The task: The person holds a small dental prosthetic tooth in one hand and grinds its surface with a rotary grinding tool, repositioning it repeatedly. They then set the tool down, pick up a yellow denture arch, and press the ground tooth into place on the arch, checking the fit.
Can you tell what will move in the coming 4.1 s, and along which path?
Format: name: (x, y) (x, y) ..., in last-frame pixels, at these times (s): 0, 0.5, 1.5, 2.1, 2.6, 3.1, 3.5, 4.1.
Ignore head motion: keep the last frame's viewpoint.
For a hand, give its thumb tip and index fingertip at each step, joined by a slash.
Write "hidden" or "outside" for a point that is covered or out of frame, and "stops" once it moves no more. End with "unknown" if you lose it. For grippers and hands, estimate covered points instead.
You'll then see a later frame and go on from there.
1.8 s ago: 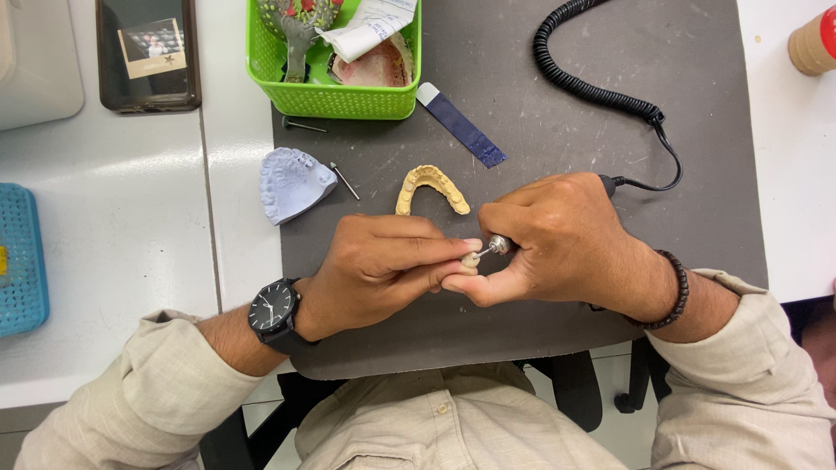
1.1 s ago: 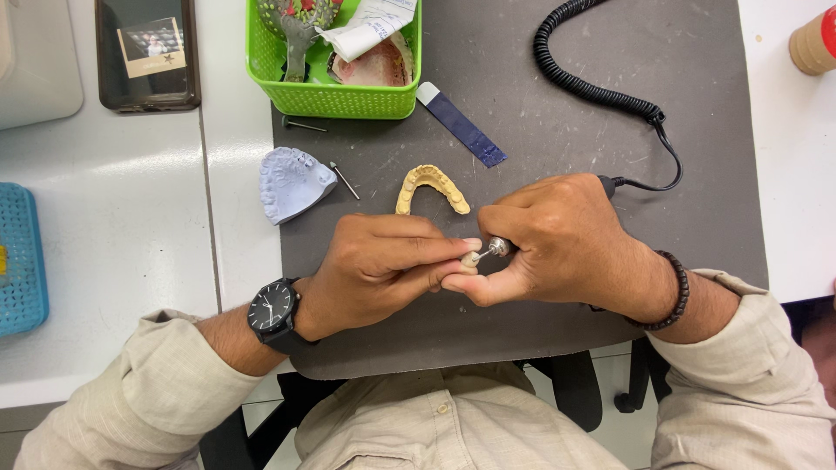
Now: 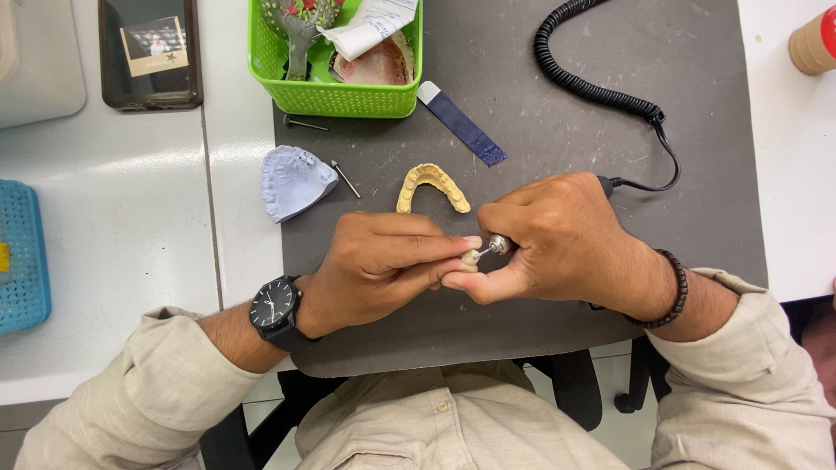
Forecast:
small ivory prosthetic tooth: (470, 258) (469, 258) (469, 258) (470, 258) (451, 212) (452, 216) (464, 236) (469, 250)
corded rotary grinding tool: (502, 244) (501, 242) (501, 244) (500, 244) (529, 223) (512, 225) (501, 213) (497, 235)
left hand: (455, 272)/(470, 238) (455, 272)/(472, 239) (455, 270)/(473, 238) (456, 268)/(473, 237) (443, 224)/(450, 200) (448, 232)/(454, 198) (450, 253)/(463, 225) (454, 267)/(466, 240)
right hand: (451, 280)/(518, 248) (451, 281)/(516, 245) (451, 279)/(517, 249) (451, 281)/(517, 249) (469, 224)/(479, 211) (466, 225)/(468, 213) (447, 264)/(511, 216) (449, 271)/(522, 238)

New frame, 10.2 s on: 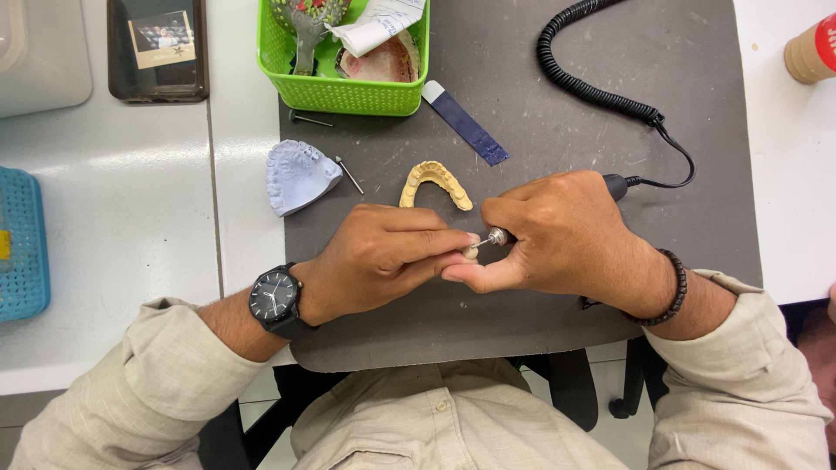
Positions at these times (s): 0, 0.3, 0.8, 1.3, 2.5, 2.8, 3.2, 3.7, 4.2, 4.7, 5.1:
small ivory prosthetic tooth: (470, 252) (470, 251) (469, 251) (464, 230) (447, 209) (437, 203) (437, 203) (446, 205) (456, 223) (469, 263) (471, 265)
corded rotary grinding tool: (500, 236) (500, 238) (500, 236) (508, 218) (521, 221) (512, 212) (505, 217) (511, 220) (517, 230) (501, 244) (501, 249)
left hand: (457, 267)/(470, 240) (457, 265)/(469, 240) (457, 267)/(470, 240) (449, 245)/(466, 216) (444, 226)/(440, 207) (439, 221)/(425, 213) (440, 222)/(429, 210) (444, 222)/(442, 200) (448, 237)/(457, 211) (455, 275)/(475, 250) (458, 281)/(477, 252)
right hand: (448, 274)/(523, 243) (448, 273)/(523, 247) (449, 273)/(524, 244) (452, 250)/(510, 220) (469, 209)/(480, 198) (471, 206)/(473, 193) (469, 212)/(469, 198) (472, 213)/(467, 196) (468, 233)/(477, 215) (449, 283)/(522, 238) (449, 284)/(520, 245)

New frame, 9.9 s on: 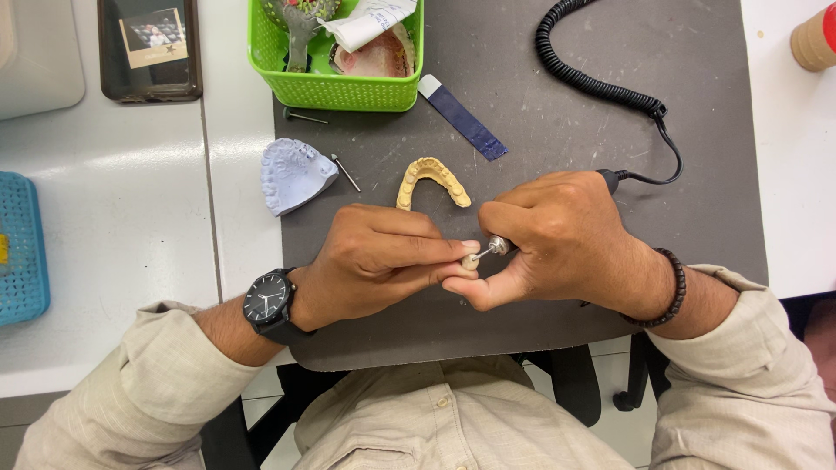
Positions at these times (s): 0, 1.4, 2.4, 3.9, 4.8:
small ivory prosthetic tooth: (470, 262) (469, 261) (460, 237) (468, 249) (469, 253)
corded rotary grinding tool: (500, 244) (503, 242) (542, 248) (500, 241) (501, 242)
left hand: (458, 276)/(469, 249) (457, 276)/(471, 248) (449, 252)/(463, 228) (457, 264)/(468, 233) (459, 269)/(468, 240)
right hand: (451, 281)/(517, 243) (450, 279)/(528, 243) (478, 245)/(498, 225) (444, 277)/(519, 244) (446, 282)/(519, 244)

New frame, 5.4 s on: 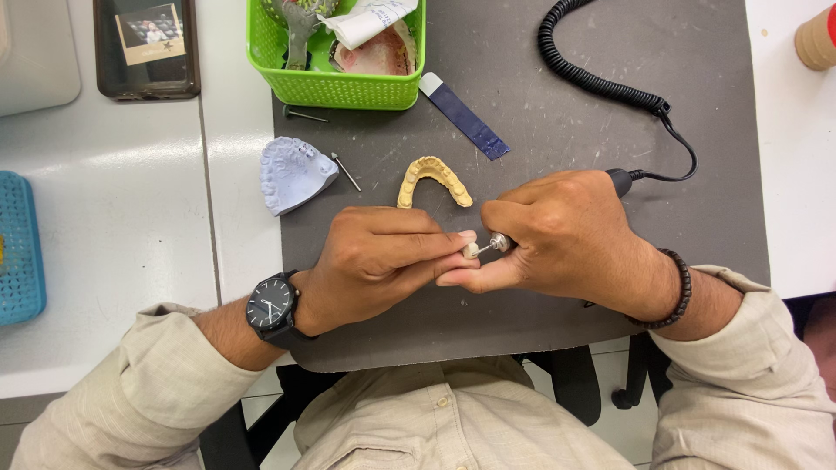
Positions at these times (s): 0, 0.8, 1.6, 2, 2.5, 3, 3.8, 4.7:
small ivory prosthetic tooth: (470, 251) (469, 252) (471, 252) (470, 252) (468, 251) (468, 250) (467, 249) (459, 224)
corded rotary grinding tool: (502, 242) (500, 244) (502, 244) (501, 240) (499, 244) (498, 242) (498, 240) (523, 241)
left hand: (460, 266)/(470, 238) (460, 266)/(468, 241) (459, 268)/(468, 241) (461, 270)/(467, 244) (461, 266)/(465, 242) (459, 262)/(459, 249) (459, 262)/(460, 246) (450, 238)/(459, 207)
right hand: (447, 282)/(524, 247) (446, 282)/(524, 247) (447, 282)/(527, 248) (447, 283)/(521, 242) (447, 283)/(524, 247) (446, 281)/(520, 244) (445, 283)/(522, 245) (471, 241)/(473, 222)

